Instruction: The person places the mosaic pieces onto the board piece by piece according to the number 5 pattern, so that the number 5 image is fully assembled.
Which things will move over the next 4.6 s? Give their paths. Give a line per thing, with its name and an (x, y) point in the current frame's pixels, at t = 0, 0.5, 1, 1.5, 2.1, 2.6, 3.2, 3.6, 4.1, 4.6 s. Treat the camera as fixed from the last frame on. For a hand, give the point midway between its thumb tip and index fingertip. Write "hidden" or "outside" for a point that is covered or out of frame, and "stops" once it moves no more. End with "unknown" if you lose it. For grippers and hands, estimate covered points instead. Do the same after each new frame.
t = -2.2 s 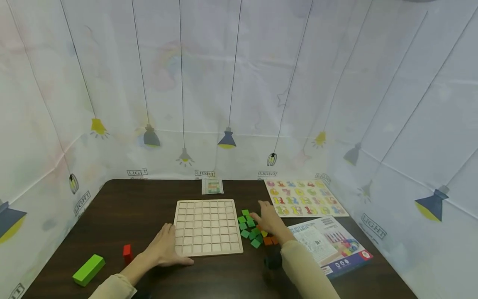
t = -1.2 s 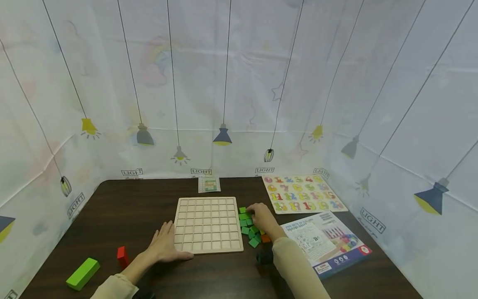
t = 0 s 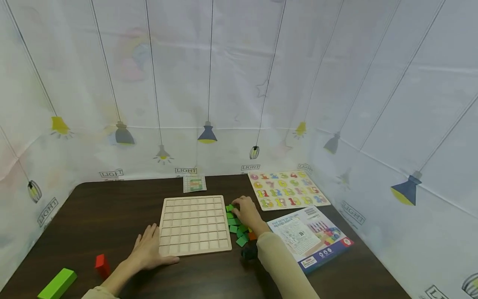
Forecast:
light green square tile: (234, 207) (222, 206) (213, 205) stops
right hand: (240, 205) (230, 204) (222, 203) (219, 204) (219, 203) (225, 200) (237, 200) stops

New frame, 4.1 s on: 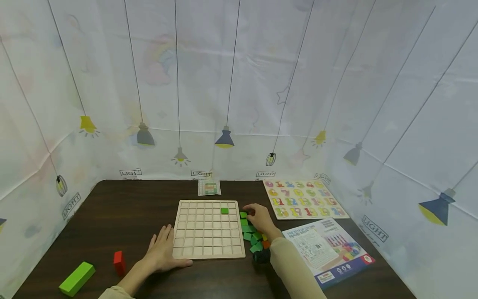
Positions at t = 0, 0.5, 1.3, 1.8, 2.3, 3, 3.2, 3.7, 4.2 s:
light green square tile: (243, 214) (244, 212) (227, 207) (219, 207) (216, 209) stops
right hand: (253, 211) (253, 209) (237, 203) (228, 204) (226, 205) (226, 207) (227, 206) (238, 203) (252, 209)

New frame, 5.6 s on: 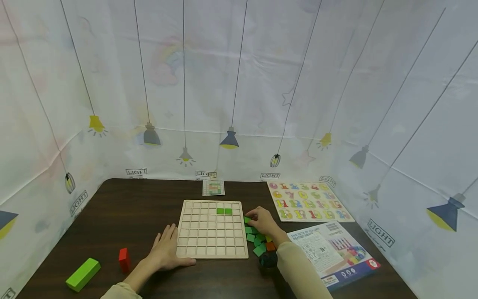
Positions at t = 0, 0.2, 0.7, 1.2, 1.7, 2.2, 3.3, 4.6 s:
light green square tile: (247, 219) (249, 218) (244, 212) (231, 208) (219, 209) (213, 210) stops
right hand: (255, 217) (256, 216) (251, 208) (238, 205) (226, 206) (220, 208) (225, 206) (268, 215)

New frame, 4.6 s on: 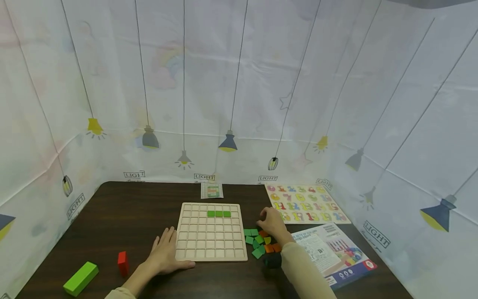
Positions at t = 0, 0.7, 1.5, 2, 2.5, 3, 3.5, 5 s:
dark green quarter-circle tile: hidden (259, 220) (254, 218) (243, 212) (228, 211) (213, 213) (204, 213) (203, 213)
right hand: (267, 217) (264, 216) (261, 215) (251, 207) (237, 206) (223, 208) (214, 208) (226, 208)

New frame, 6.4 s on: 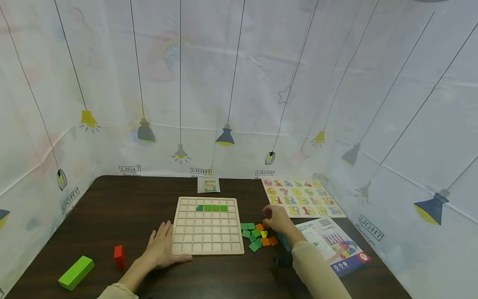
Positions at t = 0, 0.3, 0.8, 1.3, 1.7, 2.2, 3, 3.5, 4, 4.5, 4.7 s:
orange square tile: (266, 224) (265, 223) (259, 219) (255, 213) (246, 212) (231, 213) (207, 212) (201, 214) stops
right hand: (270, 215) (271, 218) (267, 215) (263, 210) (255, 208) (240, 207) (218, 208) (211, 208) stops

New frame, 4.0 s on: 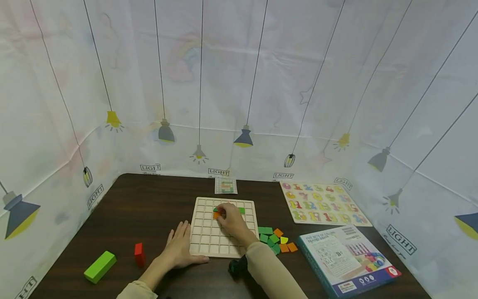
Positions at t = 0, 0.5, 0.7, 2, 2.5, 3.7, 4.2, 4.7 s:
right hand: (226, 211) (225, 210) (227, 210) (284, 220) stops

